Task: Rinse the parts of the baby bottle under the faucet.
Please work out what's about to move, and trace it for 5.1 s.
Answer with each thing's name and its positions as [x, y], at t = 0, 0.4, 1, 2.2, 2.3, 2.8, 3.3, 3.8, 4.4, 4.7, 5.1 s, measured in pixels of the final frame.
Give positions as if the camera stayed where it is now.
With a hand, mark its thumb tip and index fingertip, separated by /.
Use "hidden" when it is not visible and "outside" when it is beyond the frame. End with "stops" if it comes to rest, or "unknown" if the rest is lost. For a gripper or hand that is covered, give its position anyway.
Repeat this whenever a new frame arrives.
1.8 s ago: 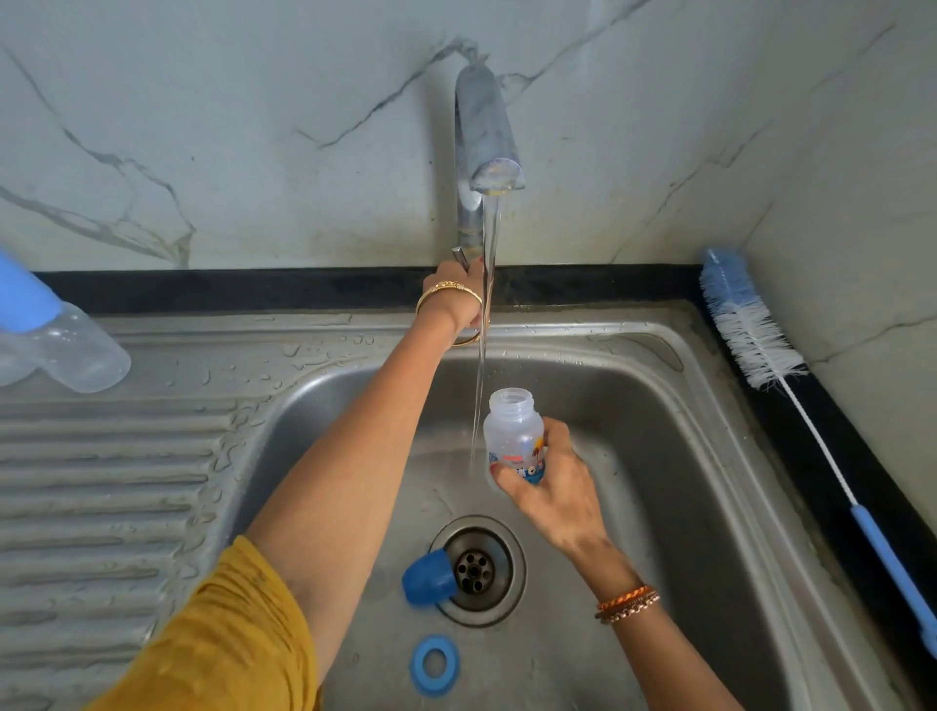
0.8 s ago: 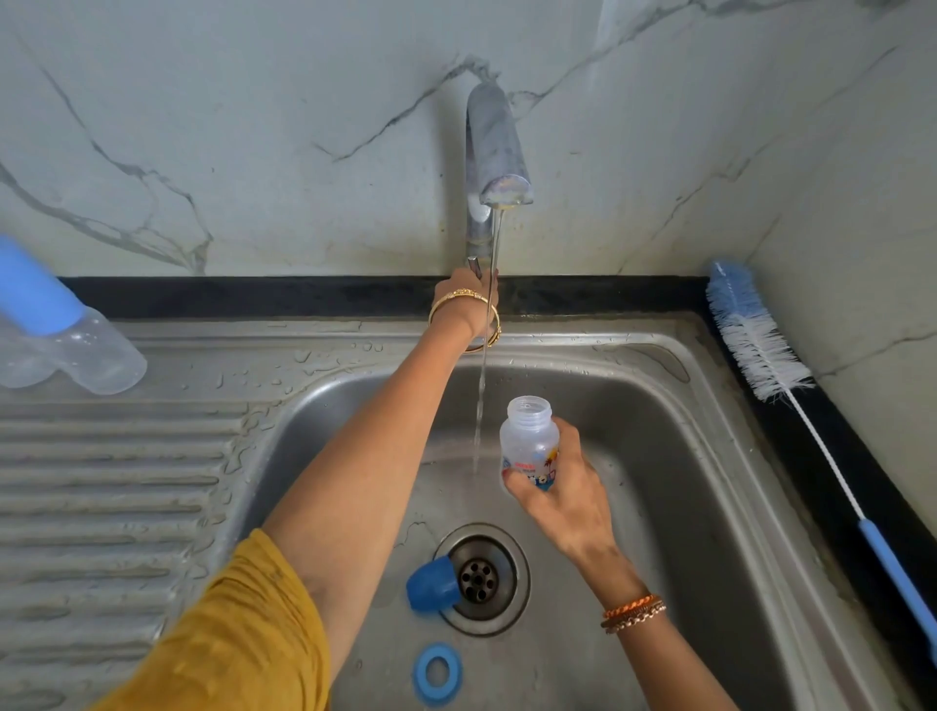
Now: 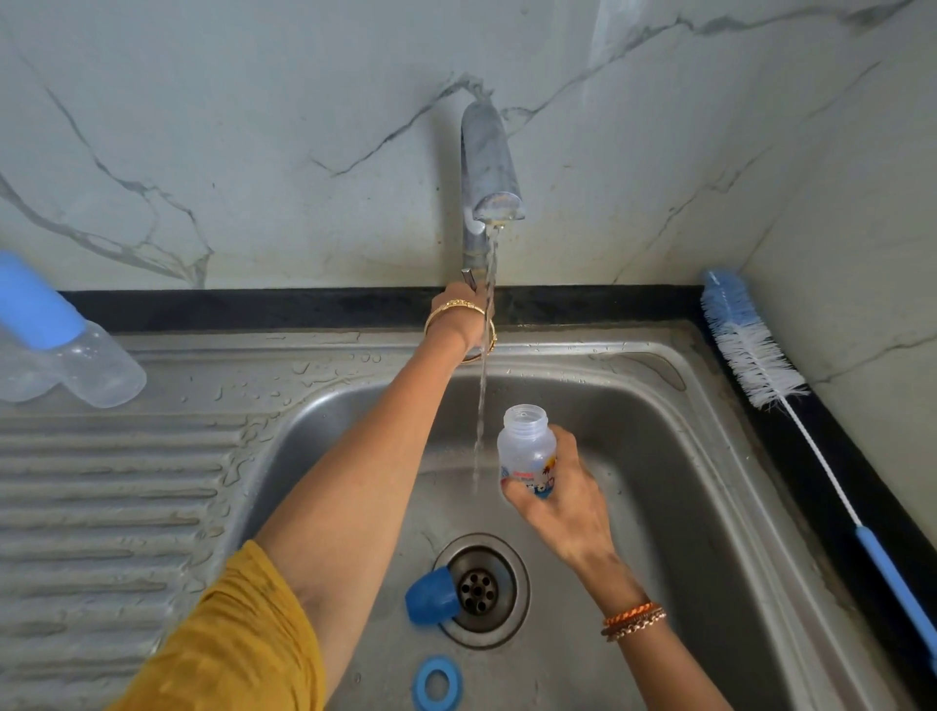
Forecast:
clear printed baby bottle body: [527, 452] [498, 458] [476, 391] [494, 374] [466, 406] [497, 375] [486, 400] [491, 448] [458, 413] [496, 393] [486, 393]
left hand: [491, 279]/[487, 308] [426, 460]/[405, 430] [419, 465]/[418, 438] [420, 460]/[425, 428] [417, 459]/[425, 435] [417, 462]/[428, 444] [409, 462]/[416, 437] [396, 452]/[409, 434] [402, 452]/[406, 430] [410, 453]/[411, 430] [404, 439]/[412, 429]
right hand: [502, 479]/[532, 429] [468, 482]/[505, 434] [446, 407]/[492, 348] [456, 397]/[513, 340] [444, 412]/[493, 346] [459, 402]/[513, 333] [453, 429]/[491, 363] [517, 443]/[455, 448] [448, 401]/[482, 377] [485, 383]/[533, 385] [476, 378]/[499, 372]

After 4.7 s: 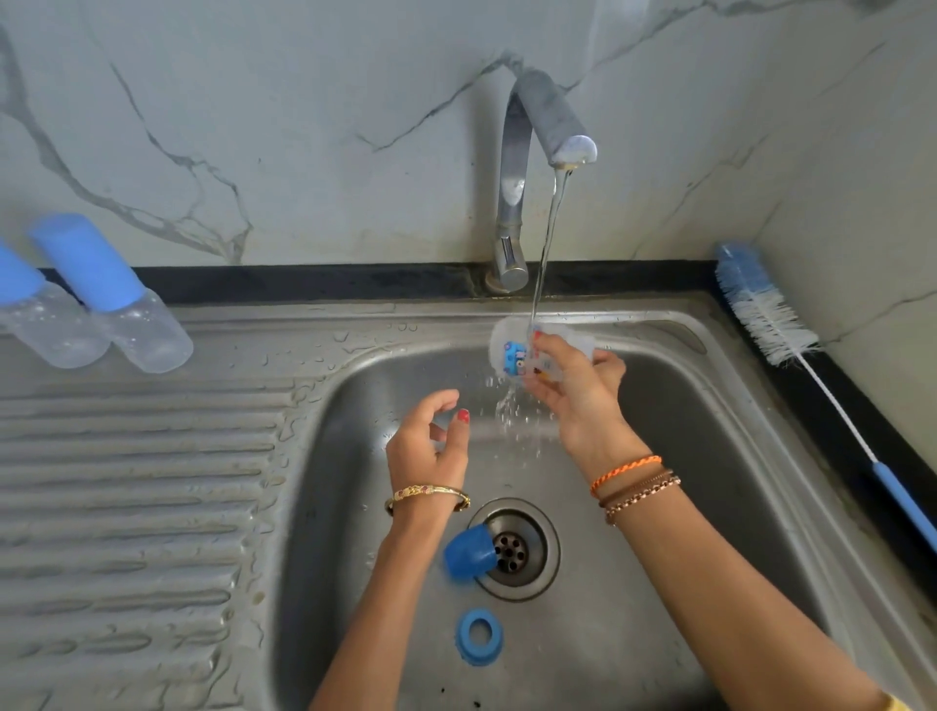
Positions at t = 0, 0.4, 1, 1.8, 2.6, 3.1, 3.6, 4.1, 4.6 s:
clear printed baby bottle body: [536, 352] [529, 349] [534, 303] [493, 308] [532, 314] [536, 307] [512, 319] [527, 313] [522, 320]
left hand: [456, 408]/[456, 388] [454, 392]/[456, 387] [519, 274]/[504, 264] [475, 312]/[511, 324] [503, 255]/[515, 271] [498, 281]/[517, 278] [511, 307]/[497, 268] [492, 321]/[514, 319] [482, 385]/[492, 382]
right hand: [528, 340]/[568, 346] [522, 333]/[540, 330] [565, 258]/[554, 291] [472, 278]/[503, 268] [567, 281]/[558, 304] [549, 293]/[548, 251] [536, 304]/[522, 302] [530, 294]/[547, 251] [503, 316]/[514, 279]

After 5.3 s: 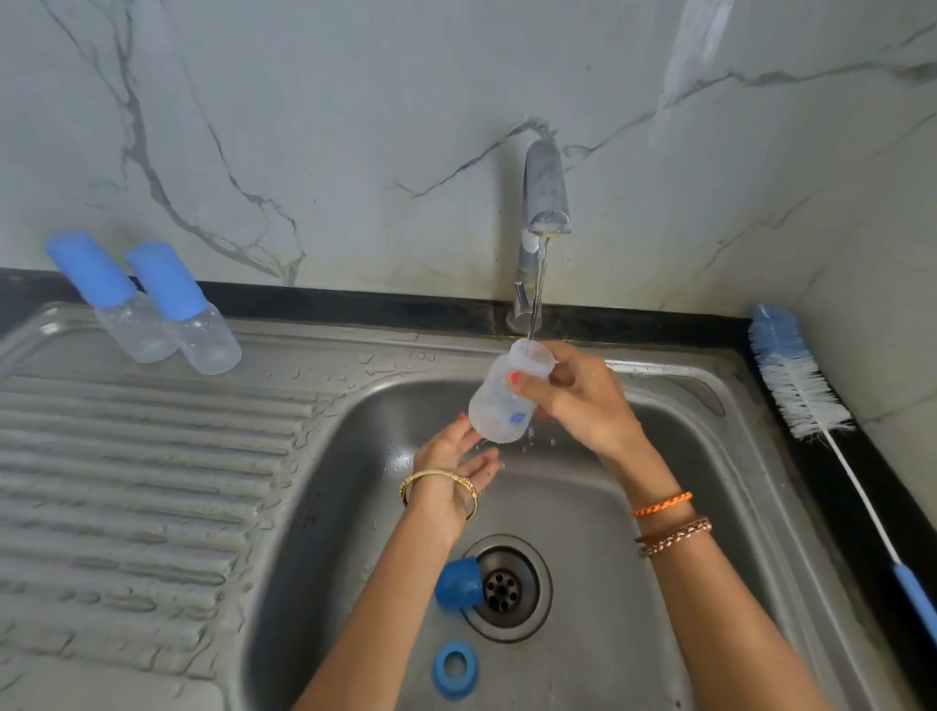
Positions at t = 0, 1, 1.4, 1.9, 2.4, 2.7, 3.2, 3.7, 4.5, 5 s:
clear printed baby bottle body: [509, 391] [542, 395] [533, 412] [476, 502] [299, 500] [38, 508] outside outside outside outside
left hand: [475, 416]/[481, 419] [569, 412]/[544, 358] [559, 432]/[528, 370] [510, 538]/[473, 456] [253, 517]/[243, 471] outside outside outside outside [419, 640]/[439, 583]
right hand: [504, 377]/[508, 353] [551, 420]/[525, 415] [552, 442]/[524, 433] [500, 526]/[507, 457] [229, 596]/[257, 508] outside outside outside [38, 535]/outside [473, 632]/[469, 583]

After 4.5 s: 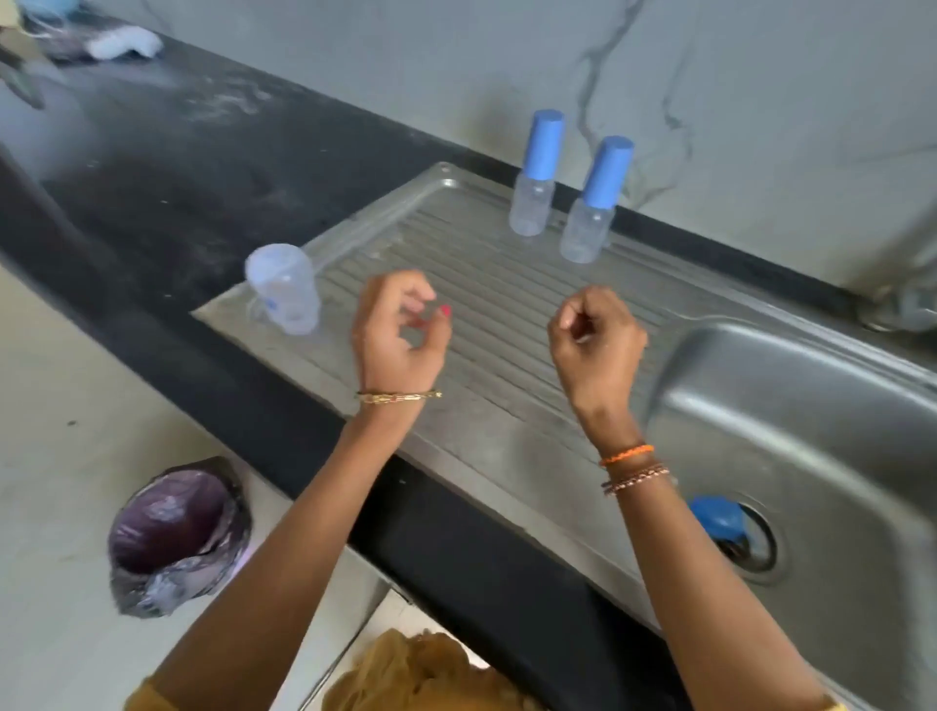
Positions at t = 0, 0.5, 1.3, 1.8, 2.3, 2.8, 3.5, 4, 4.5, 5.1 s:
blue bottle screw ring: [708, 572] [708, 572] [775, 468] [894, 384] [918, 358] outside outside outside outside outside
left hand: [434, 309]/[434, 293] [739, 532]/[756, 501] [733, 443]/[739, 423] [851, 393]/[843, 380] [900, 344]/[920, 361] [914, 322]/outside [917, 335]/outside outside [921, 319]/outside outside
right hand: [565, 326]/[556, 329] [768, 552]/[757, 516] [758, 479]/[766, 437] [875, 385]/[871, 389] [927, 366]/[906, 354] outside/[918, 355] outside/[931, 363] outside/[929, 356] outside outside

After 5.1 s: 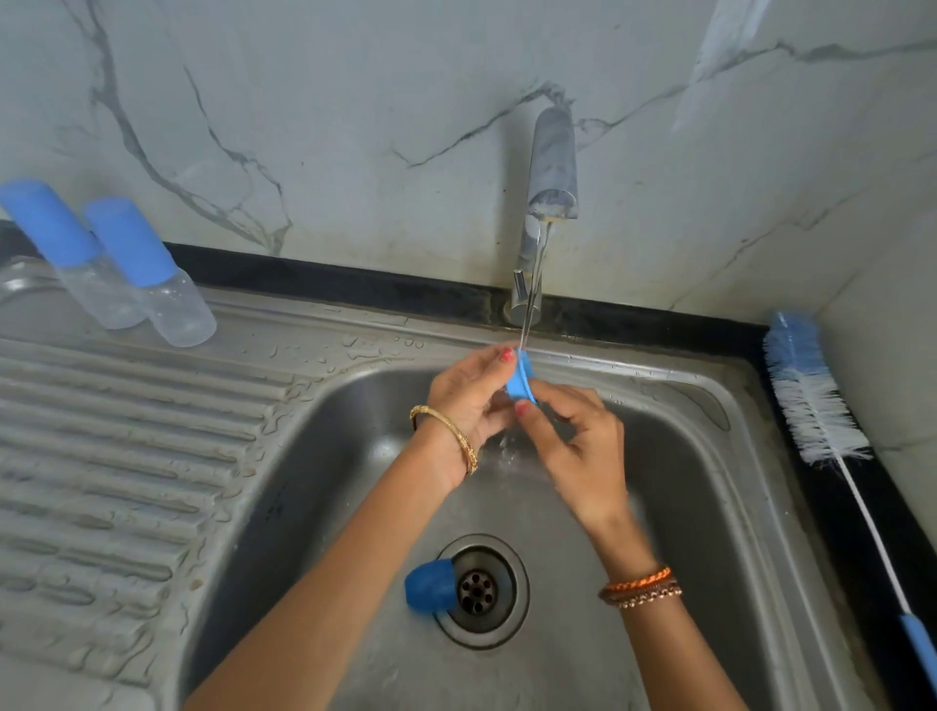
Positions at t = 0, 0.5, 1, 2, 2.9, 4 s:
blue bottle screw ring: [520, 378] [512, 379] [501, 342] [319, 544] outside outside
left hand: [517, 355]/[524, 350] [544, 394]/[517, 370] [518, 342]/[511, 300] [336, 488]/[319, 435] outside outside/[23, 539]
right hand: [521, 401]/[509, 368] [515, 422]/[501, 395] [519, 336]/[492, 333] [387, 447]/[362, 380] outside outside

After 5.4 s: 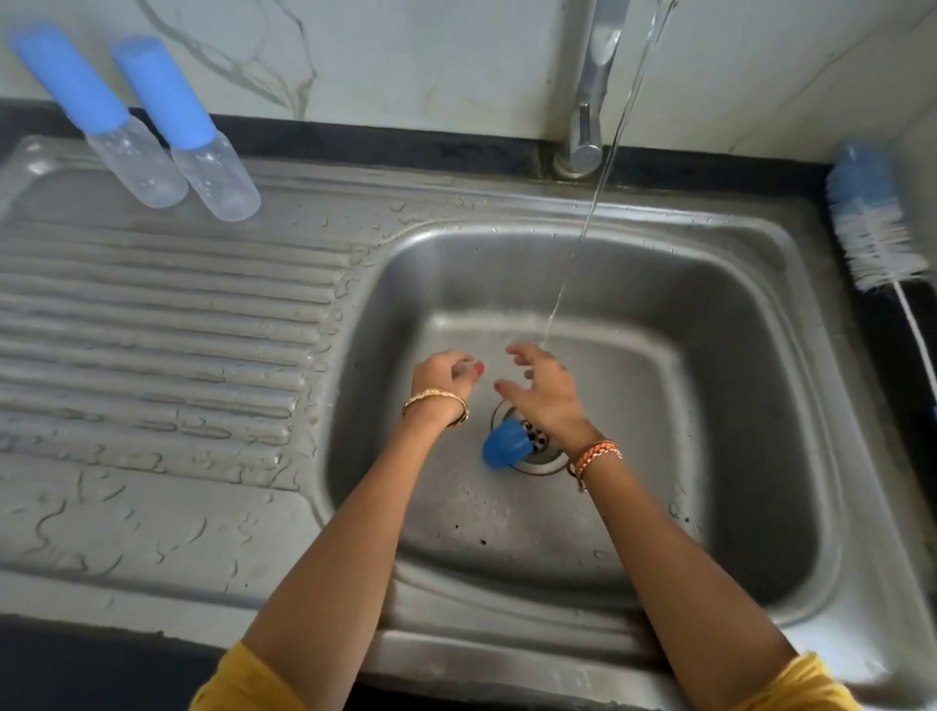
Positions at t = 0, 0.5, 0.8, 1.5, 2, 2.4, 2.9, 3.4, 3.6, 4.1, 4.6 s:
clear silicone bottle nipple: [466, 369] [569, 237] [590, 214] [594, 210] [592, 230] [576, 229] [566, 219] [577, 225] [581, 227] [583, 232] [585, 238]
left hand: [474, 363]/[469, 362] [561, 227]/[582, 243] [574, 208]/[590, 212] [575, 210]/[588, 190] [580, 210]/[570, 263] [560, 230]/[565, 216] [560, 226]/[566, 244] [623, 228]/[613, 215] [569, 235]/[565, 214] [627, 197]/[611, 196] [510, 307]/[548, 289]
right hand: [496, 381]/[505, 348] [570, 246]/[567, 242] [583, 226]/[579, 225] [578, 223]/[552, 225] [594, 201]/[580, 236] [574, 228]/[591, 209] [556, 209]/[558, 204] [609, 239]/[595, 223] [588, 224]/[581, 198] [619, 205]/[605, 202] [578, 244]/[567, 201]

